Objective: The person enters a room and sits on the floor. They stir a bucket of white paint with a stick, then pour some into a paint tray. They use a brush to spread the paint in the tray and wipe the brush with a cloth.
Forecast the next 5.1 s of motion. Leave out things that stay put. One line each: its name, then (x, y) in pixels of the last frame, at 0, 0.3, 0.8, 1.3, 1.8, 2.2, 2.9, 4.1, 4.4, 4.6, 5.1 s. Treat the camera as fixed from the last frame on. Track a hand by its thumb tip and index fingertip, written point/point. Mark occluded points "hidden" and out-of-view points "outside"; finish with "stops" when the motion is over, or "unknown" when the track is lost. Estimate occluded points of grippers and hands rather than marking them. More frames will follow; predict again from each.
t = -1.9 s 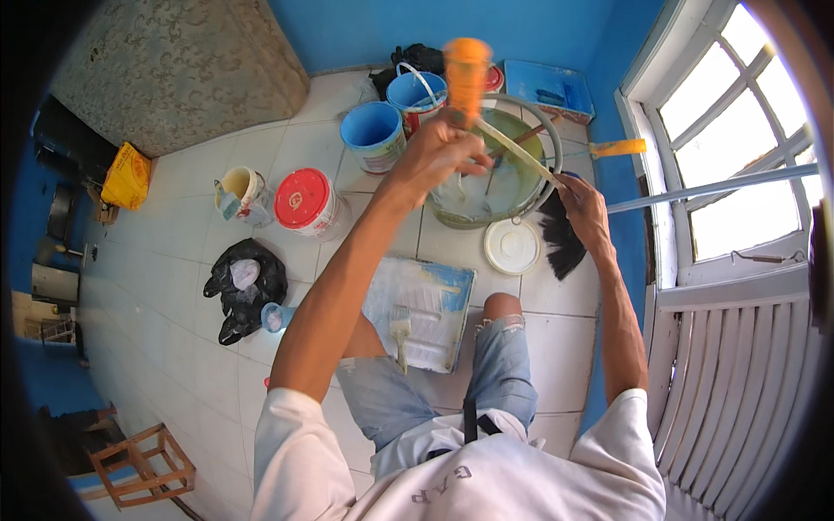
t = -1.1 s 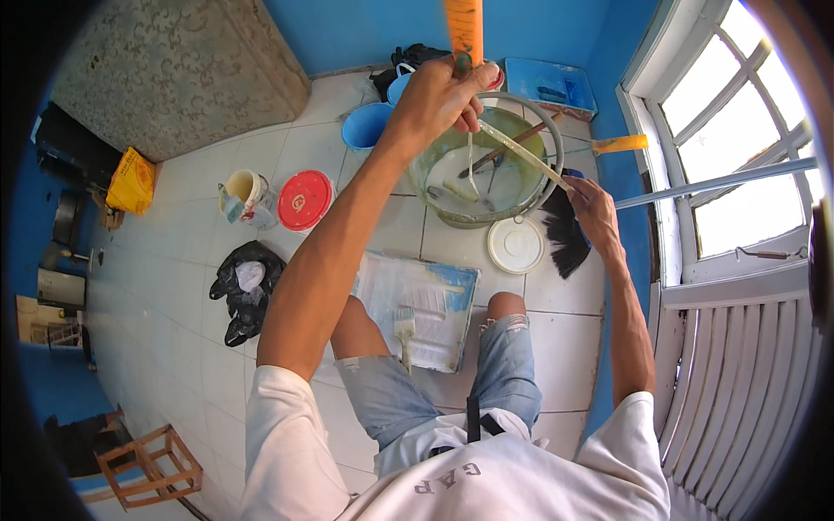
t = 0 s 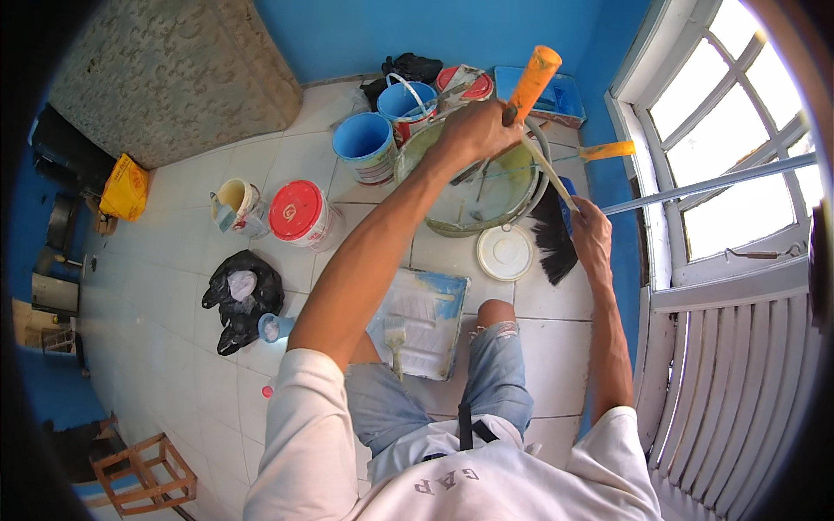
orange-handled paint roller frame: (530, 85) (550, 61) (572, 78) stops
pale stirring stick: (549, 171) (546, 211) (513, 224) (487, 220) (487, 210) (509, 259) (517, 271) stops
clear bottle with red cap: (270, 391) (270, 391) (270, 391) (270, 391) (270, 391) (270, 391) (270, 391) (270, 391) (270, 391) (270, 391) (290, 383)
left hand: (519, 131)/(509, 131) (538, 108)/(530, 101) (456, 127)/(459, 111) (355, 333)/(360, 321) (355, 358)/(357, 351) (350, 367)/(351, 358) (361, 417)/(366, 405) (337, 516)/(330, 509) (272, 476)/(259, 466) (269, 426)/(250, 404) (293, 386)/(288, 374)
right hand: (576, 214)/(575, 199) (577, 261)/(577, 245) (535, 250)/(527, 230) (524, 240)/(519, 231) (509, 250)/(513, 233) (529, 309)/(532, 293) (523, 299)/(529, 291) (470, 332)/(471, 330) (472, 353)/(473, 350) (458, 401)/(459, 409) (443, 440)/(437, 446)

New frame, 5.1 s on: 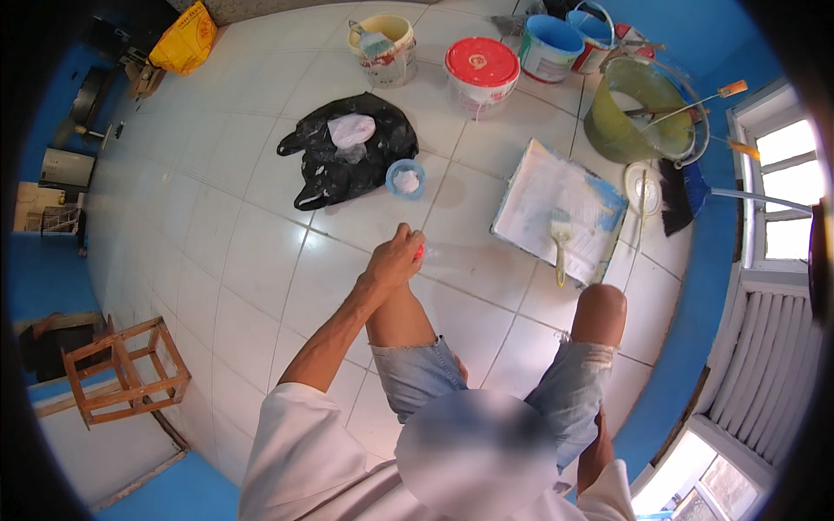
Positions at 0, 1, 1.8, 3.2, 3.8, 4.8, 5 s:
clear bottle with red cap: (420, 253) (455, 245) stops
small blue cup: (407, 180) (407, 180) (467, 143) (554, 128) (548, 113) stops
left hand: (418, 258)/(418, 241) (410, 232)/(393, 181) (472, 163)/(461, 115) (349, 181)/(352, 173) (338, 134)/(348, 123) (356, 135)/(358, 135) (344, 132)/(346, 131)
right hand: (564, 357)/(546, 365) (507, 285)/(510, 271) (493, 281)/(493, 268) (568, 132)/(566, 134) (562, 143)/(564, 145) (534, 222)/(536, 218) (537, 231)/(538, 227)

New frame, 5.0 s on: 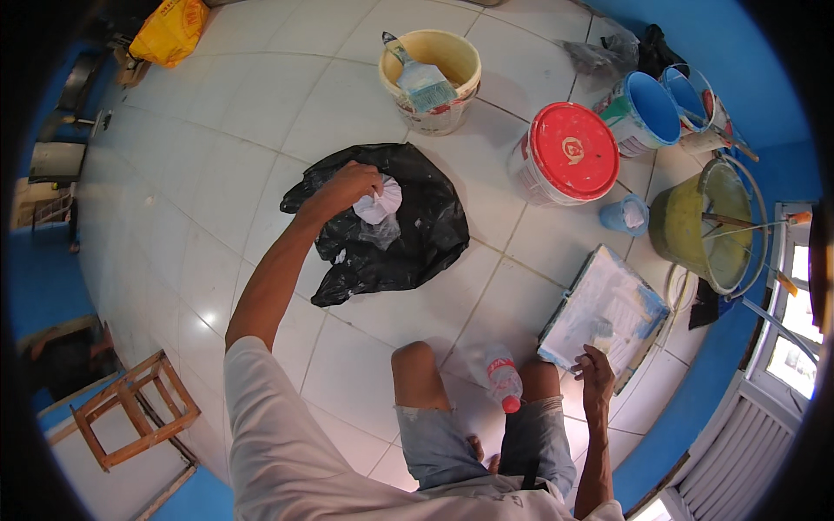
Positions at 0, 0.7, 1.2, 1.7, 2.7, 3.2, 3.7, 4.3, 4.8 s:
clear plastic bag of pale paint: (378, 202) (332, 238) (379, 285) (647, 451) (620, 379) (609, 367) (604, 360) stops
paintbrush with yellow-green handle: (599, 341) (598, 347) (607, 340) (648, 424) stops
left hand: (372, 196)/(375, 195) (275, 225)/(282, 221) (273, 242)/(281, 234) (601, 391)/(628, 399) (615, 371)/(618, 357) (603, 343)/(615, 340) (598, 333)/(611, 335) (601, 329)/(614, 333) (609, 323)/(617, 329)
right hand: (584, 361)/(585, 348) (603, 378)/(602, 368) (598, 365)/(603, 362) (610, 409)/(616, 343) (638, 376)/(635, 362) (622, 364)/(617, 353) (613, 356)/(611, 346) (612, 351)/(610, 345) (620, 345)/(617, 340)

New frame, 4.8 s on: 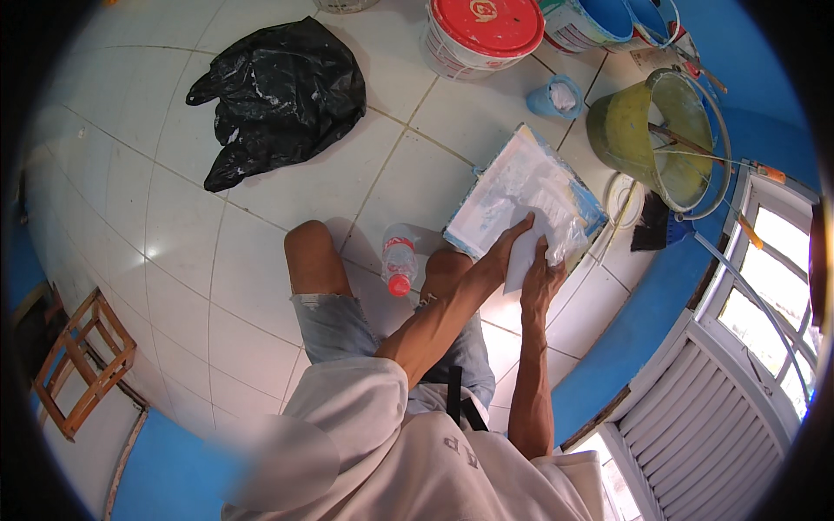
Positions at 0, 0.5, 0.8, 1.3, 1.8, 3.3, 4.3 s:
clear plastic bag of pale paint: (529, 251) (531, 248) (531, 249) (531, 252) (535, 266) (567, 270) (555, 272)
left hand: (532, 214)/(543, 224) (536, 214)/(551, 222) (535, 220)/(548, 224) (530, 224)/(538, 228) (535, 239)/(526, 230) (564, 279)/(573, 272) (584, 306)/(586, 299)
right hand: (544, 239)/(542, 236) (548, 237)/(549, 233) (546, 238)/(548, 234) (552, 249)/(547, 243) (545, 280)/(537, 264) (571, 275)/(559, 243) (591, 259)/(586, 248)

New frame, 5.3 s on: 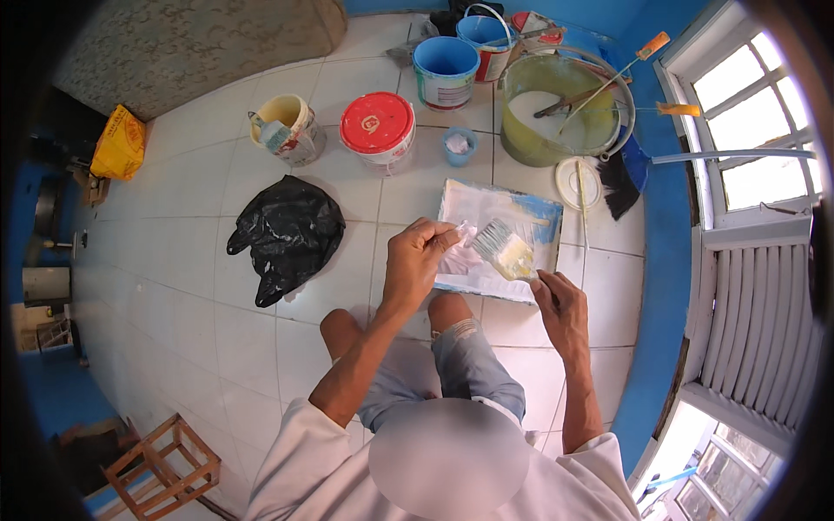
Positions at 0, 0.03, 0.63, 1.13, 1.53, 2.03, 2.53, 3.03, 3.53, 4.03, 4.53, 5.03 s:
clear plastic bag of pale paint: (457, 250) (456, 253) (450, 252) (442, 245) (448, 234) (451, 237) (439, 245) (297, 220) (294, 222) (302, 221) (291, 218) (291, 218)
paintbrush with yellow-green handle: (511, 257) (506, 258) (516, 230) (500, 234) (506, 239) (492, 246) (505, 240) (531, 257) (517, 264) (515, 269) stops
left hand: (455, 236)/(452, 230) (455, 238)/(452, 231) (444, 251)/(449, 241) (440, 240)/(444, 230) (443, 231)/(441, 224) (442, 234)/(449, 226) (421, 238)/(423, 233) (280, 209)/(278, 210) (287, 224)/(287, 226) (297, 219)/(293, 223) (288, 252)/(283, 241) (362, 194)/(358, 178)
right hand: (536, 279)/(537, 271) (534, 280)/(536, 273) (542, 260)/(544, 251) (527, 264)/(534, 252) (531, 264)/(520, 275) (515, 264)/(490, 286) (522, 264)/(504, 275) (547, 277)/(527, 285) (536, 280)/(520, 291) (531, 284)/(517, 295) (525, 286)/(533, 281) (522, 288)/(531, 279)

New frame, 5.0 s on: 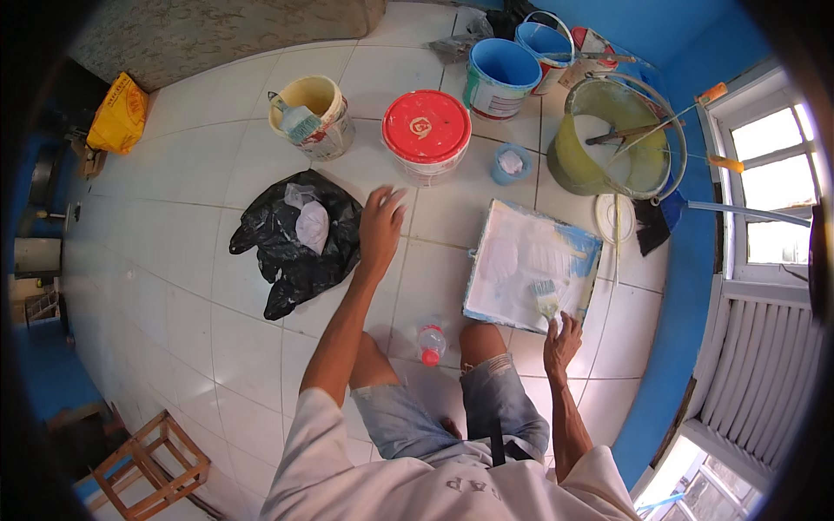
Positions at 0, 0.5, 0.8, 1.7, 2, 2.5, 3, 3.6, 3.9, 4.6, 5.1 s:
red bucket lid: (426, 126) (426, 126) (425, 127) (365, 114) (339, 224) (401, 276) stops
white paint bucket: (426, 139) (426, 139) (426, 139) (422, 164) (424, 162) (434, 174) (433, 180) (429, 179) (420, 182) stops
left hand: (404, 211)/(403, 191) (419, 165)/(419, 157) (411, 163)/(411, 160) (366, 167)/(357, 157) (325, 269)/(325, 259) (380, 326)/(378, 319) (386, 259)/(368, 243) (385, 181)/(381, 179) (380, 183)/(374, 186) (387, 177)/(377, 175) (384, 186)/(373, 182)
right hand: (554, 324)/(563, 315) (532, 301)/(529, 296) (512, 284)/(508, 279) (464, 182)/(481, 163) (453, 178)/(465, 169) (469, 200)/(471, 183) (467, 198)/(471, 184) (477, 215)/(482, 186) (583, 260)/(585, 247) (544, 338)/(566, 336) (612, 274)/(621, 269)

